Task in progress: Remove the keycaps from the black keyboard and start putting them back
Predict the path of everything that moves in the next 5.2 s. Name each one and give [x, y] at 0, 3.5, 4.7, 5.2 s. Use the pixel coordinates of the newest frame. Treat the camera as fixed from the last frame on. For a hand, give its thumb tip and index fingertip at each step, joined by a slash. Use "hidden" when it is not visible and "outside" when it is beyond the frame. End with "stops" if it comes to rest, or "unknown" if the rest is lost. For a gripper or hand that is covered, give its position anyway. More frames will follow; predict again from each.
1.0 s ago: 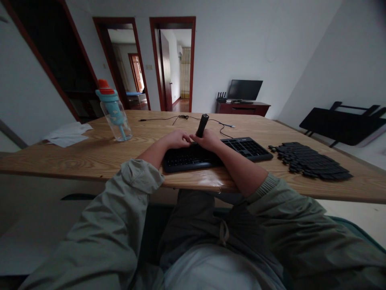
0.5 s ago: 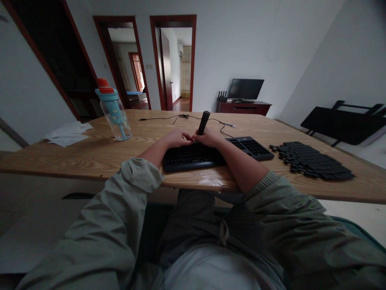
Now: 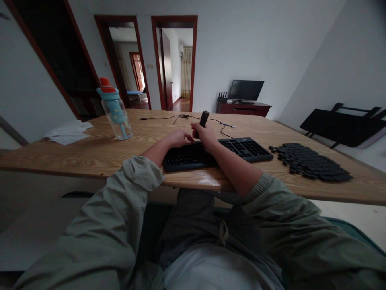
black keycap puller: [203, 122] [339, 153] [344, 156] [338, 155]
right hand: [192, 123]/[194, 130] [306, 151]/[311, 160] [308, 163]/[304, 147] [304, 161]/[297, 155]

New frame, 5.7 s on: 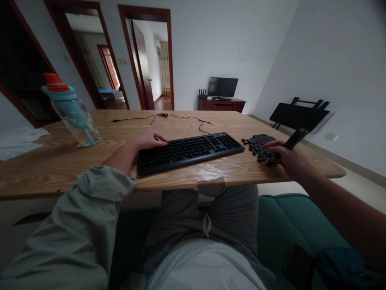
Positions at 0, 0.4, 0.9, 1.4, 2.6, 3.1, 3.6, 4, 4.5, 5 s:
black keycap puller: [291, 143] [291, 143] [297, 149] [281, 163] [263, 161] [266, 122] [178, 123] [183, 124] stops
small black keycap: [260, 160] [268, 164] [269, 165] [268, 164] hidden hidden hidden hidden hidden hidden
right hand: [268, 149]/[265, 148] [268, 150]/[266, 148] [280, 156]/[276, 151] [270, 167]/[269, 165] [259, 163]/[251, 153] [241, 126]/[234, 126] [165, 121]/[171, 133] [170, 122]/[175, 133] stops

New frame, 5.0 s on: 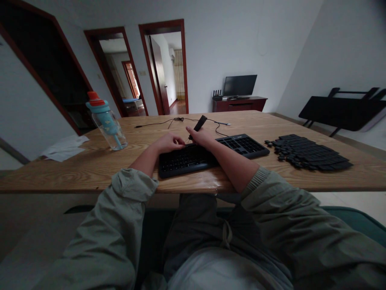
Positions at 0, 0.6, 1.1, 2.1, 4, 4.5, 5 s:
black keycap puller: [198, 126] [198, 127] [199, 127] [195, 130] [175, 129] [204, 122] [281, 134]
right hand: [186, 127]/[190, 138] [185, 129]/[191, 139] [185, 129]/[190, 139] [186, 137]/[189, 141] [171, 132]/[172, 137] [193, 123]/[195, 128] [254, 136]/[267, 145]

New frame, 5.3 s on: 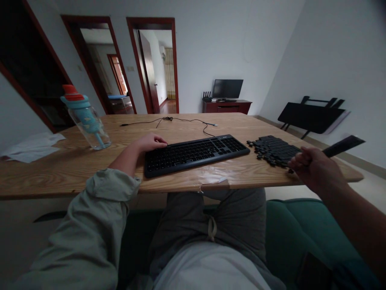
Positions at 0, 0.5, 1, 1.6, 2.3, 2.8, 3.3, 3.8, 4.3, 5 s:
black keycap puller: [330, 151] [316, 148] [311, 151] [306, 155] [301, 186] [298, 194] [294, 189] [300, 180] [291, 185] [290, 183]
small black keycap: [291, 171] [283, 167] [281, 168] [279, 169] [284, 173] [288, 174] [284, 168] stops
right hand: [295, 149]/[310, 158] [287, 143]/[295, 154] unknown

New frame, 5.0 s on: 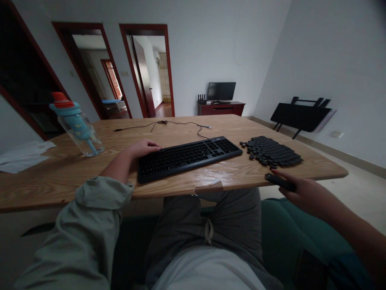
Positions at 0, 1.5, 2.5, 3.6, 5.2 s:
black keycap puller: [282, 182] [213, 155] [175, 131] [176, 135] [159, 134]
left hand: [163, 150]/[161, 151] [157, 150]/[152, 154] [162, 149]/[162, 148] [164, 156]/[164, 155] unknown
right hand: [279, 185]/[272, 171] [212, 160]/[214, 156] [161, 134]/[169, 145] [165, 142]/[174, 148] [153, 137]/[155, 143]

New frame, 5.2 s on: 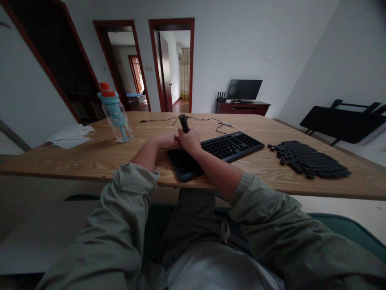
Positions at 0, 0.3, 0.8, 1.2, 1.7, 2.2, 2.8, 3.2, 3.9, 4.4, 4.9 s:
black keycap puller: [185, 126] [216, 122] [312, 134] [337, 143] [315, 143] [325, 138] [298, 175] [298, 178] [299, 180] [293, 172] [291, 171]
small black keycap: hidden hidden [279, 158] [292, 162] [286, 165] [285, 164] [283, 164] [284, 166] [288, 169] hidden hidden
right hand: [179, 128]/[181, 135] [203, 122]/[206, 128] [285, 135]/[299, 144] [304, 141]/[319, 152] [288, 142]/[298, 151] [296, 138]/[303, 146] [296, 177]/[285, 168] [295, 180]/[285, 168] [297, 182]/[288, 170] [291, 174]/[284, 165] [289, 172]/[282, 162]

